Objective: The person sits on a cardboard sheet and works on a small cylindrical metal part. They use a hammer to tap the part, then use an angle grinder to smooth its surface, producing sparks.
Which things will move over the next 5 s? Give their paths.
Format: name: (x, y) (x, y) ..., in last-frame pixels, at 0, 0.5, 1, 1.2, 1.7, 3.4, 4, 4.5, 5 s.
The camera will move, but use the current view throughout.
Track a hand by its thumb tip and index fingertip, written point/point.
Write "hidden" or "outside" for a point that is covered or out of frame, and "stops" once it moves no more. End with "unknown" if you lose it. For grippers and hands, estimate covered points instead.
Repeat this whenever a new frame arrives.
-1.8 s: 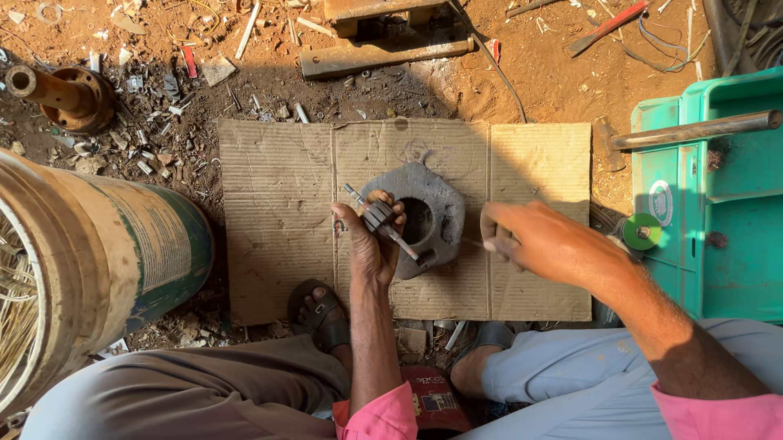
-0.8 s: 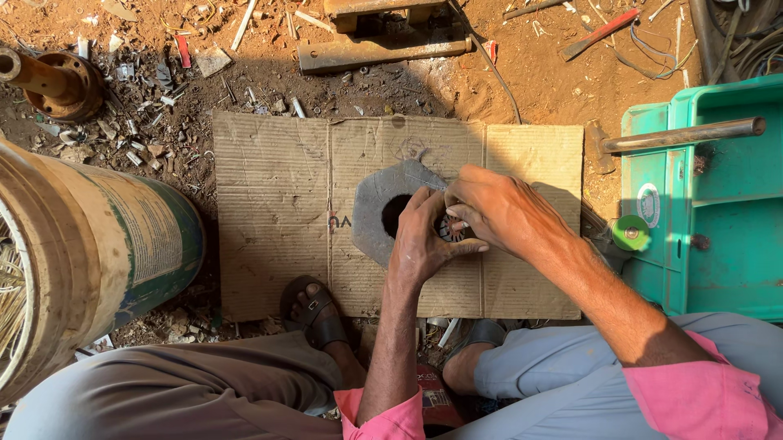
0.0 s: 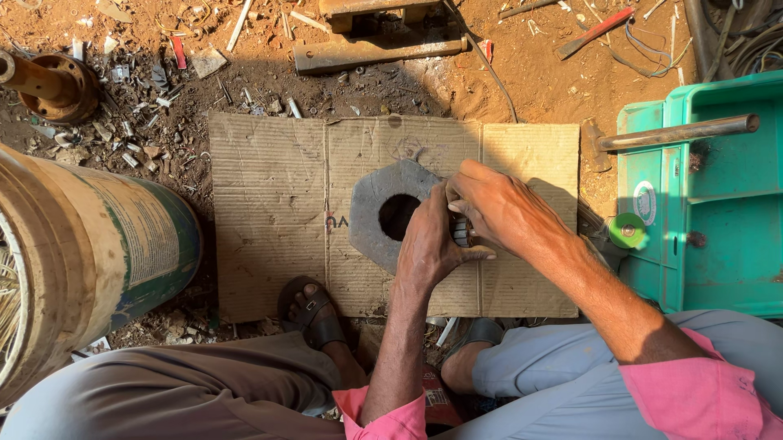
dark slotted motor armature with steel shaft: (460, 229) (456, 227) (435, 214) (432, 215) (407, 202) (424, 193) (425, 183) (459, 229) (461, 303)
left hand: (500, 262)/(457, 187) (467, 246)/(452, 204) (462, 230)/(439, 205) (424, 203)/(437, 198) (388, 193)/(420, 186) (402, 183)/(442, 183) (403, 187)/(446, 174) (401, 195)/(405, 216) (368, 201)/(359, 198)
right hand: (468, 207)/(459, 189) (456, 218)/(452, 204) (459, 212)/(448, 198) (459, 211)/(457, 198) (460, 212)/(460, 197) (704, 137)/(705, 94) (455, 208)/(454, 216) (476, 238)/(479, 245) (477, 305)/(490, 303)

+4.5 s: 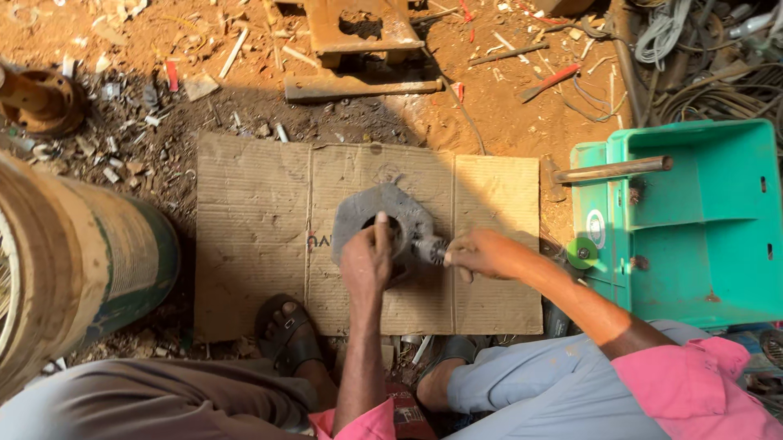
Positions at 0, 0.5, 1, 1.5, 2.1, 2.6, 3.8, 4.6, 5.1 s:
dark slotted motor armature with steel shaft: (434, 251) (436, 322) hidden hidden hidden hidden hidden hidden hidden
small tangle of thin copper wire: (390, 176) (390, 176) (390, 176) (390, 176) (400, 178) (441, 204) (511, 155) hidden hidden
left hand: (382, 216)/(384, 237) (350, 222)/(341, 219) (355, 217)/(344, 212) (348, 208)/(333, 201) (348, 209)/(333, 201) (351, 210)/(336, 204) (349, 213)/(335, 208) (344, 211)/(330, 210) (338, 215)/(330, 208)
right hand: (451, 259)/(453, 266) (450, 323)/(463, 321) outside (422, 164)/(401, 142) (399, 174)/(374, 174) (443, 213)/(408, 182) (501, 165)/(497, 163) (708, 129)/(715, 110) (391, 239)/(379, 228)

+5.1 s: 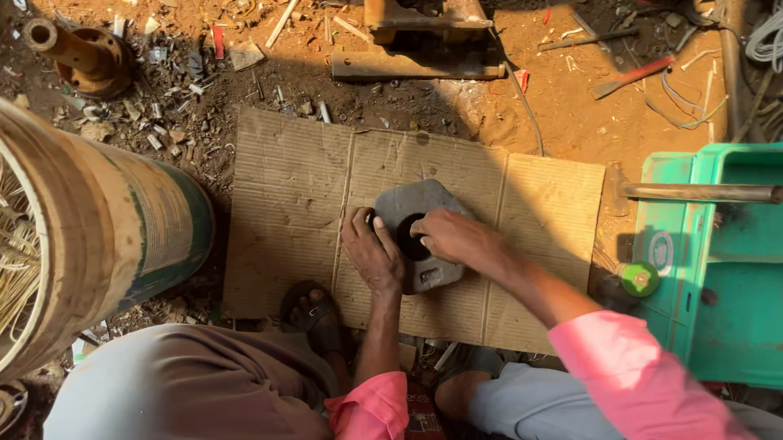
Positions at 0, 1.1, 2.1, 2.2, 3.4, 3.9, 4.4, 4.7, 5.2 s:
left hand: (377, 216)/(368, 206) (377, 216)/(369, 207) (378, 214)/(371, 204) (378, 214)/(371, 204) (371, 212)/(362, 205) (388, 210)/(373, 202) (368, 205)/(345, 195) (369, 199)/(349, 196) (371, 197)/(347, 190)
right hand: (430, 246)/(417, 231) (418, 248)/(418, 246) (407, 212)/(415, 206) (403, 212)/(415, 207) outside (688, 377)/(692, 358) outside outside outside

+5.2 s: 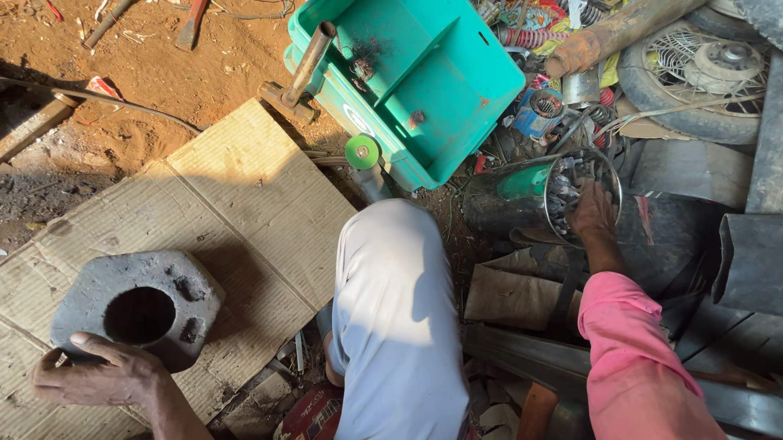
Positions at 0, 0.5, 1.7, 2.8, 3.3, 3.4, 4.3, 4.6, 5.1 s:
grey ribbed motor armature with rusty shaft: hidden hidden (228, 232) (183, 286) (187, 295) (159, 273) (192, 280) (184, 285) (188, 272)
left hand: (83, 341)/(68, 354) (77, 340)/(59, 356) (67, 349)/(52, 360) (69, 348)/(58, 356) (66, 349)/(57, 355) (67, 352)/(57, 358) (70, 352)/(67, 356) (66, 350)/(62, 356) (62, 351)/(56, 356)
right hand: (565, 206)/(578, 175) (545, 208)/(555, 196) (255, 192)/(253, 173) (195, 269)/(201, 254) (209, 271)/(209, 261) (207, 263)/(203, 257) (222, 265)/(218, 255) (215, 273)/(192, 246) (208, 277)/(189, 240)

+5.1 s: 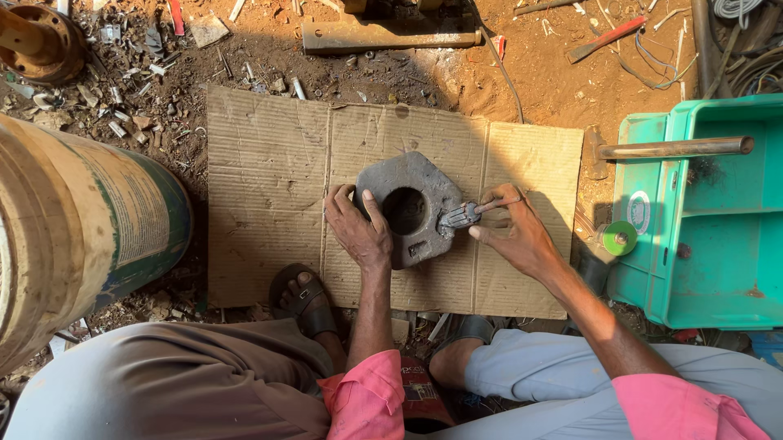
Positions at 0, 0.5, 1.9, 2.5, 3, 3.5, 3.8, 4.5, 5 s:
grey ribbed motor armature with rusty shaft: (464, 216) (476, 211) (475, 207) (474, 207) (467, 213) (460, 217) (454, 216) (425, 205) (420, 198)
left hand: (365, 191)/(352, 186) (367, 191)/(352, 186) (366, 191)/(353, 187) (366, 191)/(353, 187) (365, 191)/(352, 187) (368, 192)/(352, 187) (397, 201)/(383, 156) (422, 223)/(419, 189) (423, 215)/(411, 183)
right hand: (473, 233)/(488, 199) (483, 210)/(499, 188) (492, 196)/(485, 177) (488, 197)/(489, 176) (476, 205)/(482, 179) (458, 192)/(441, 188) (460, 187)/(436, 188) (464, 191)/(446, 194) (436, 230)/(437, 189)

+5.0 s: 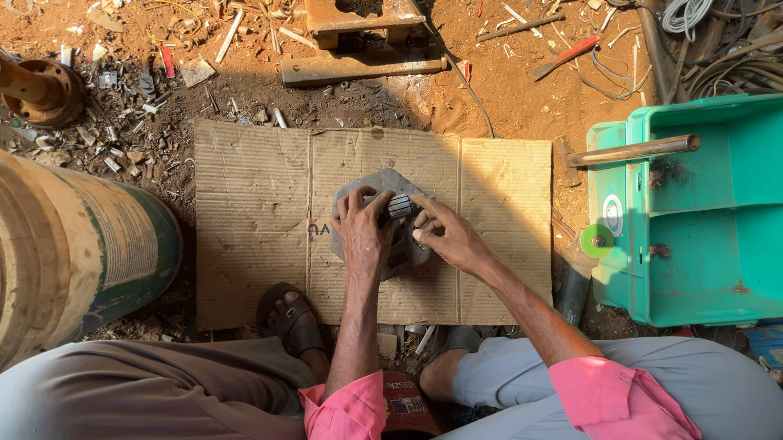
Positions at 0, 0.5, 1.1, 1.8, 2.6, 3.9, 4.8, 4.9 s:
grey ribbed motor armature with rusty shaft: (399, 207) (397, 205) (399, 202) (415, 203) (447, 202) (454, 185) (414, 205) (410, 206)
left hand: (403, 223)/(390, 193) (399, 222)/(388, 193) (400, 222)/(384, 194) (412, 222)/(397, 192) (414, 227)/(408, 186) (402, 221)/(383, 178) (419, 221)/(403, 194) (415, 219)/(399, 194)
right hand: (417, 236)/(416, 197) (405, 243)/(412, 198) (413, 254)/(412, 227) (430, 221)/(456, 181) (455, 202)/(466, 187) (447, 195)/(474, 155) (478, 220)/(490, 208) (535, 185)/(536, 164)

